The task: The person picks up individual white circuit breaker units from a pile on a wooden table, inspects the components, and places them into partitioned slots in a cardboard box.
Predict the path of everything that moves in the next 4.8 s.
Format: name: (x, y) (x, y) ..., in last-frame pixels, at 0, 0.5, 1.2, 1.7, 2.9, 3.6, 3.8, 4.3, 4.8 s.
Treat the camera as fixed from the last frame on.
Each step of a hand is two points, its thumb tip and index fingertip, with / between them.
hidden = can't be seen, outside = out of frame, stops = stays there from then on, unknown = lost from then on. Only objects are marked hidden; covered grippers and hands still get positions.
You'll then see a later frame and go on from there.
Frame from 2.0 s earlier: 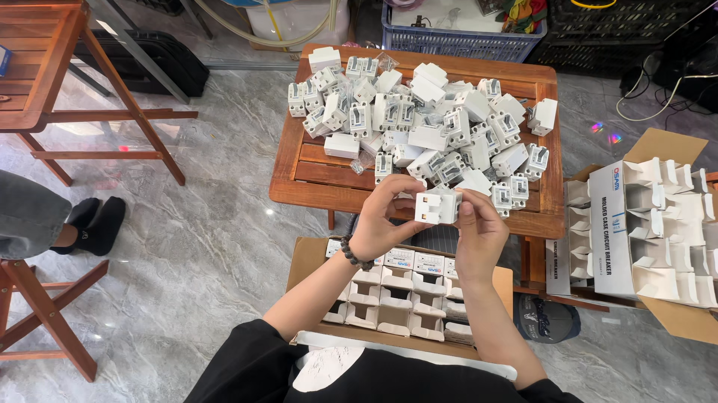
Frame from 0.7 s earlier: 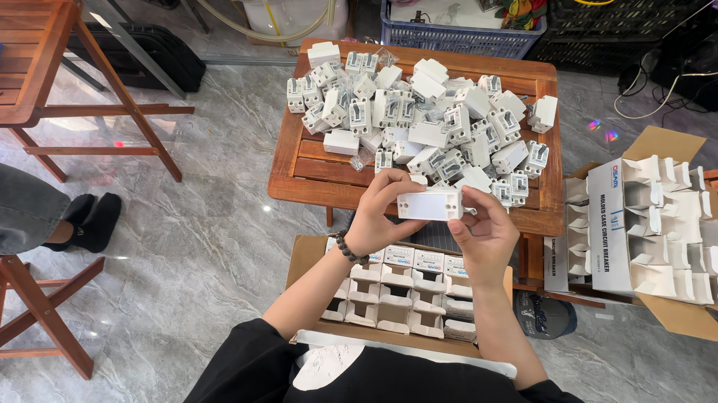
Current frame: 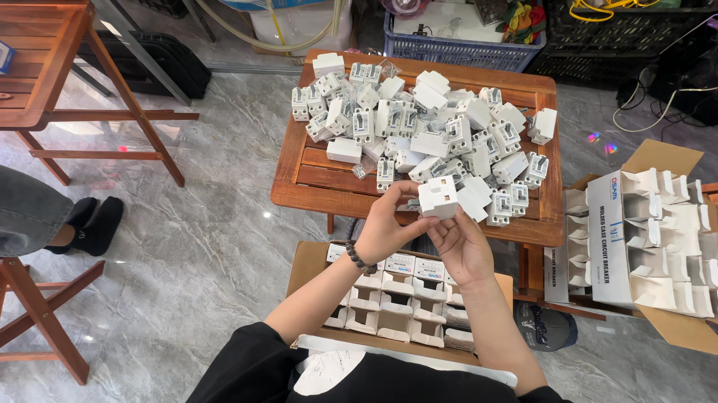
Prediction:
white circuit breaker: (438, 197) (437, 206) (433, 214) (455, 208) (421, 183) (414, 170) (419, 173) (425, 181) (425, 190)
left hand: (434, 221)/(422, 187) (430, 219)/(426, 188) (433, 227)/(443, 192) (434, 224)/(431, 191) (415, 207)/(408, 172) (401, 172)/(406, 157) (406, 175)/(409, 162) (415, 180)/(417, 168) (422, 196)/(413, 177)
right hand: (460, 207)/(445, 205) (477, 207)/(458, 198) (424, 228)/(442, 198) (489, 217)/(465, 197) (460, 194)/(429, 212) (412, 209)/(414, 206) (412, 215)/(414, 209) (406, 222)/(412, 213) (401, 220)/(410, 217)

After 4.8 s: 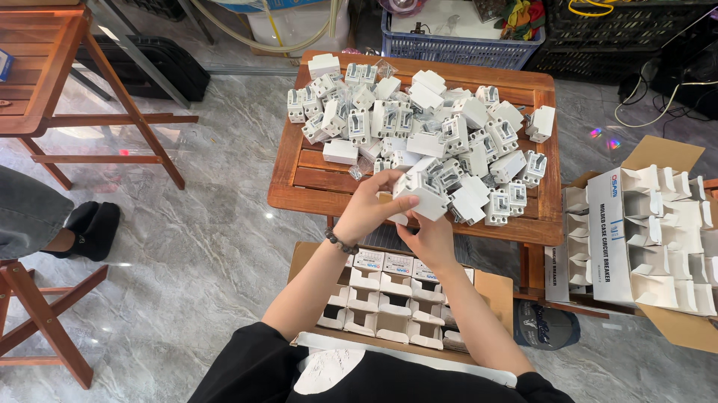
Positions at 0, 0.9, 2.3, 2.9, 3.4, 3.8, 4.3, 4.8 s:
white circuit breaker: (421, 193) (387, 194) (394, 200) hidden hidden hidden hidden hidden
small clear bag of screws: hidden hidden hidden hidden (462, 182) (474, 169) (447, 180) (439, 198)
left hand: (417, 199)/(409, 179) (388, 206)/(387, 178) (385, 218)/(388, 199) (400, 200)/(402, 188) (401, 205)/(403, 193) (404, 201)/(409, 191) (440, 173)/(441, 171) (435, 184)/(431, 185)
right hand: (398, 223)/(407, 220) (412, 210)/(407, 219) (400, 215)/(405, 206) (465, 192)/(467, 186) (455, 186)/(460, 183) (480, 164)/(482, 166) (450, 181)/(459, 179) (443, 192)/(434, 196)

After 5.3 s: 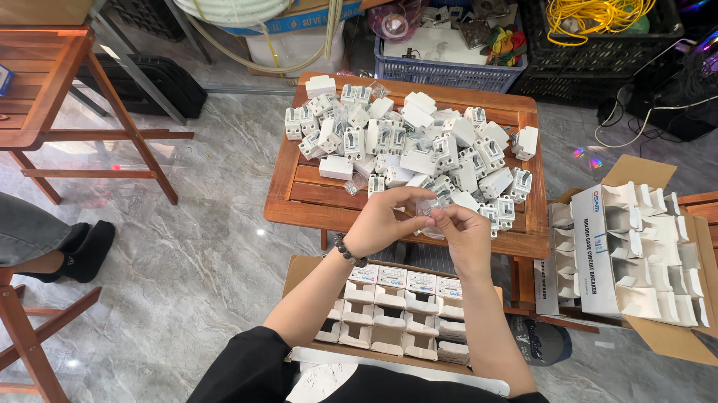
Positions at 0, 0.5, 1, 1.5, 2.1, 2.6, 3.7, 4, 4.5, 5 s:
small clear bag of screws: (431, 208) (430, 212) (421, 217) (421, 222) (421, 222) (422, 218) (402, 195) (392, 193) hidden hidden
left hand: (431, 220)/(433, 192) (420, 207)/(432, 201) (418, 209)/(431, 204) (420, 209)/(423, 200) (420, 210)/(426, 194) (416, 212)/(419, 200) (392, 195)/(393, 189) (383, 193)/(386, 192) (388, 207)/(390, 206) (398, 208)/(402, 207)
right hand: (431, 205)/(428, 218) (425, 215)/(422, 211) (436, 212)/(431, 214) (435, 207)/(425, 217) (431, 211)/(426, 216) (432, 208)/(423, 222) (399, 218)/(406, 197) (384, 245)/(387, 224) (382, 271)/(389, 245) (380, 282)/(387, 246)

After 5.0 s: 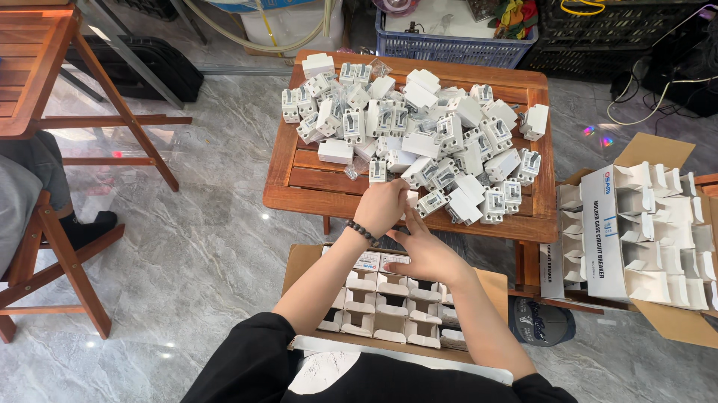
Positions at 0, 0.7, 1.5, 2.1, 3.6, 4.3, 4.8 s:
small white cardboard box: (407, 204) (400, 202) (395, 200) (393, 200) (395, 202) (335, 261) (332, 274)
left hand: (401, 193)/(406, 192) (388, 200)/(403, 184) (395, 211)/(393, 173) (385, 185)/(388, 186) (395, 206)/(399, 191) (325, 271)/(330, 249) (329, 283)/(341, 262)
right hand: (383, 269)/(390, 232) (385, 255)/(383, 226) (400, 209)/(404, 193) (407, 197)/(407, 182) (407, 190)/(403, 186) (360, 305)/(355, 273) (369, 330)/(358, 307)

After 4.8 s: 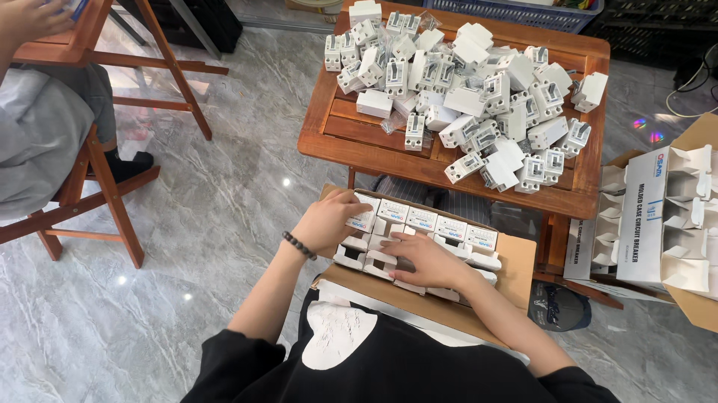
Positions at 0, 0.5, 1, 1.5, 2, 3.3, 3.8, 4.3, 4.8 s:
small white cardboard box: (387, 229) (387, 229) (387, 229) (393, 230) (425, 164) (433, 136) stops
white circuit breaker: (396, 75) (396, 75) (396, 75) (396, 75) (396, 75) (394, 70) (411, 49) (476, 141) (461, 144)
left hand: (353, 229)/(368, 211) (372, 220)/(373, 218) (391, 227)/(371, 223) (378, 217)/(365, 222) (401, 143)/(404, 152) (410, 84)/(383, 91) (417, 68)/(399, 69) (469, 160)/(472, 122) (468, 161)/(468, 120)
right hand: (389, 275)/(380, 255) (389, 275)/(383, 256) (388, 271)/(385, 257) (403, 250)/(408, 207) (434, 185)/(442, 156) (474, 109)/(507, 92) (457, 122)/(468, 107) (468, 165)/(491, 120) (454, 161)/(475, 134)

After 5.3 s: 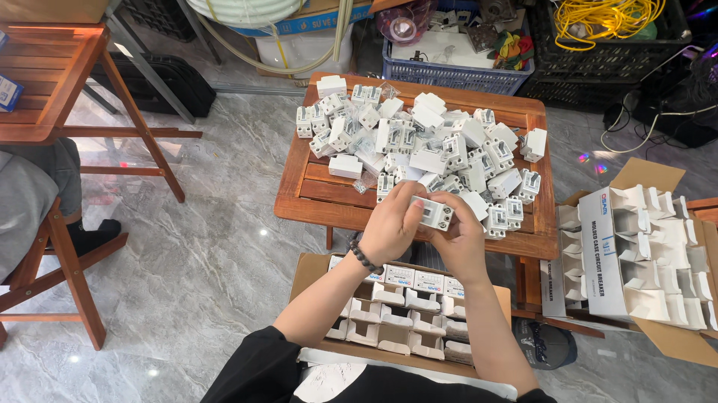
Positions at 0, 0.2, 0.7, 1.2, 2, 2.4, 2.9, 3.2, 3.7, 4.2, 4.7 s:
white circuit breaker: (430, 213) (436, 211) (447, 215) (430, 212) (450, 216) (450, 218) (450, 212) (454, 202) stops
left hand: (420, 199)/(426, 195) (417, 197)/(432, 193) (443, 212)/(453, 198) (447, 213)/(428, 194) (441, 212)/(449, 195) (441, 215)/(447, 194) (452, 237)/(441, 182) (436, 219)/(433, 185) stops
right hand: (416, 222)/(432, 199) (423, 222)/(438, 198) (461, 203)/(446, 209) (483, 230)/(436, 187) (437, 206)/(444, 207) (429, 210)/(442, 210) (472, 207)/(452, 198) (449, 213)/(466, 193) (432, 216)/(462, 189) (465, 214)/(454, 191) (469, 215)/(457, 194)

